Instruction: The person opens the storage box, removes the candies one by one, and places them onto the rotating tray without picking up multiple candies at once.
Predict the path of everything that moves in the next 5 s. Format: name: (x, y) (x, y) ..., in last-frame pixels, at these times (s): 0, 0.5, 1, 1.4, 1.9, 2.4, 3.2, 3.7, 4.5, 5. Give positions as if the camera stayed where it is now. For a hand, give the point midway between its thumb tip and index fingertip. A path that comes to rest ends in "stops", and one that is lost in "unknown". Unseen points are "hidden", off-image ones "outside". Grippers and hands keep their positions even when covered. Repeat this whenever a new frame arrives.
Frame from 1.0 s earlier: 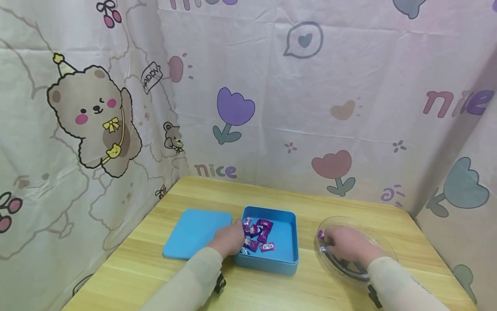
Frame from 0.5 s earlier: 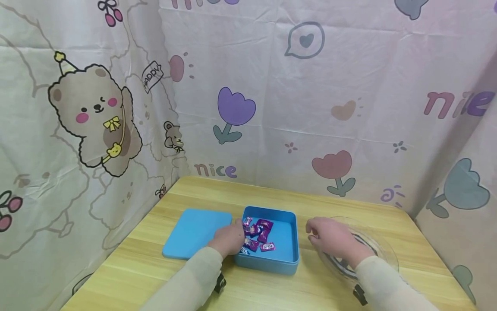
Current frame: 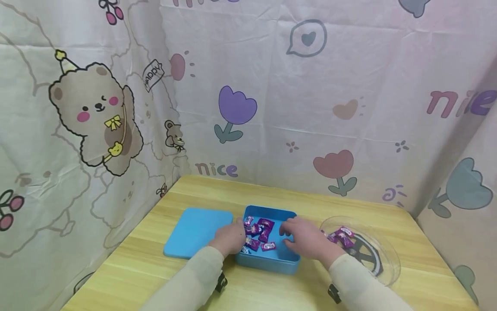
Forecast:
purple candy with pink-white label: (269, 246) (269, 246) (269, 246) (266, 248) (267, 249) (270, 247) (282, 227) (331, 215) (333, 226) hidden
right hand: (277, 241) (265, 244) (264, 249) (264, 250) (265, 252) (268, 254) (283, 233) (332, 223) (331, 228) (317, 220)

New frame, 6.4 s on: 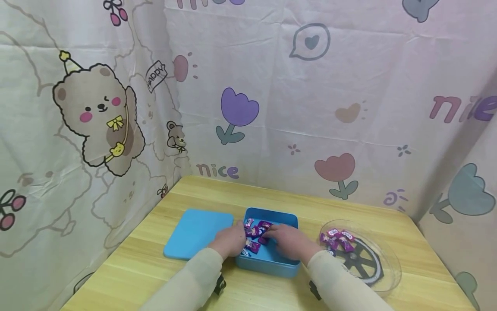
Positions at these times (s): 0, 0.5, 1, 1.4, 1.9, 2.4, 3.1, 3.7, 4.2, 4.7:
purple wrapped candy: (263, 239) (266, 242) (270, 246) (276, 232) (300, 227) (334, 231) (361, 234) (360, 235) (361, 237) (363, 239)
right hand: (263, 243) (263, 246) (266, 251) (271, 239) (296, 231) (334, 237) (363, 236) (361, 235) (349, 234) (305, 225)

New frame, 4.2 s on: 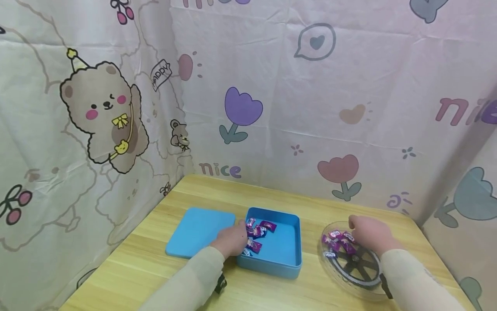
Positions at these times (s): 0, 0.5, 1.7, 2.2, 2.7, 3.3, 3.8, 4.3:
purple wrapped candy: (269, 225) (269, 225) (269, 225) (270, 228) (273, 232) (275, 233) (296, 225) (334, 228)
right hand: (351, 235) (307, 226) (265, 235) (267, 237) (267, 238) (270, 236) (290, 229) (330, 236)

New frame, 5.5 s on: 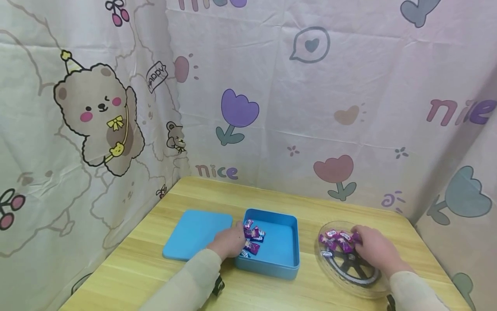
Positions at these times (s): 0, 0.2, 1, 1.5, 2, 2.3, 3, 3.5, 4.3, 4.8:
purple candy with red-lettered label: (252, 247) (252, 247) (252, 247) (252, 247) (252, 247) (253, 247) hidden hidden (281, 228) (324, 234)
right hand: (351, 243) (339, 239) (283, 242) (263, 255) (252, 255) (246, 258) (239, 253) (237, 248) (274, 232) (320, 237)

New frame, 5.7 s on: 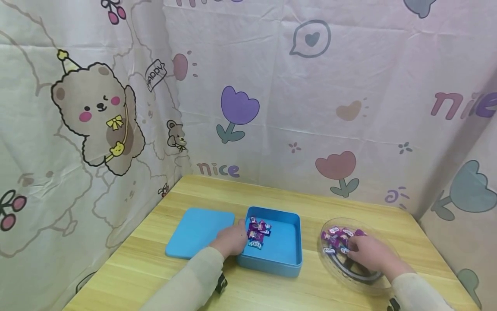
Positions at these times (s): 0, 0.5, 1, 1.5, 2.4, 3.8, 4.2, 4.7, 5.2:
purple candy with blue-white label: (255, 244) (255, 244) (255, 244) (255, 244) (253, 245) (291, 236) (321, 236) (354, 244) (360, 254)
right hand: (347, 258) (347, 252) (318, 238) (276, 240) (252, 249) (290, 240) (321, 242) (356, 250) (365, 260)

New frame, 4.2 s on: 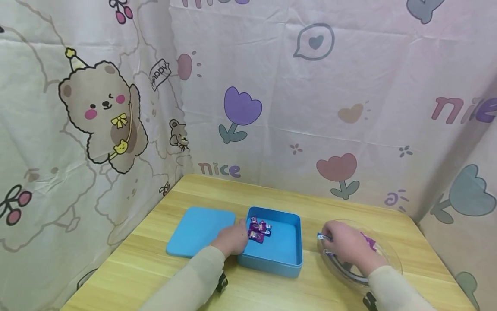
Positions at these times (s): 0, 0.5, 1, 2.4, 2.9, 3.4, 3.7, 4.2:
purple candy with blue-white label: (322, 237) (354, 245) (360, 255) stops
right hand: (321, 243) (356, 251) (364, 261) (287, 241) (261, 241) (250, 238) (250, 238) (250, 243)

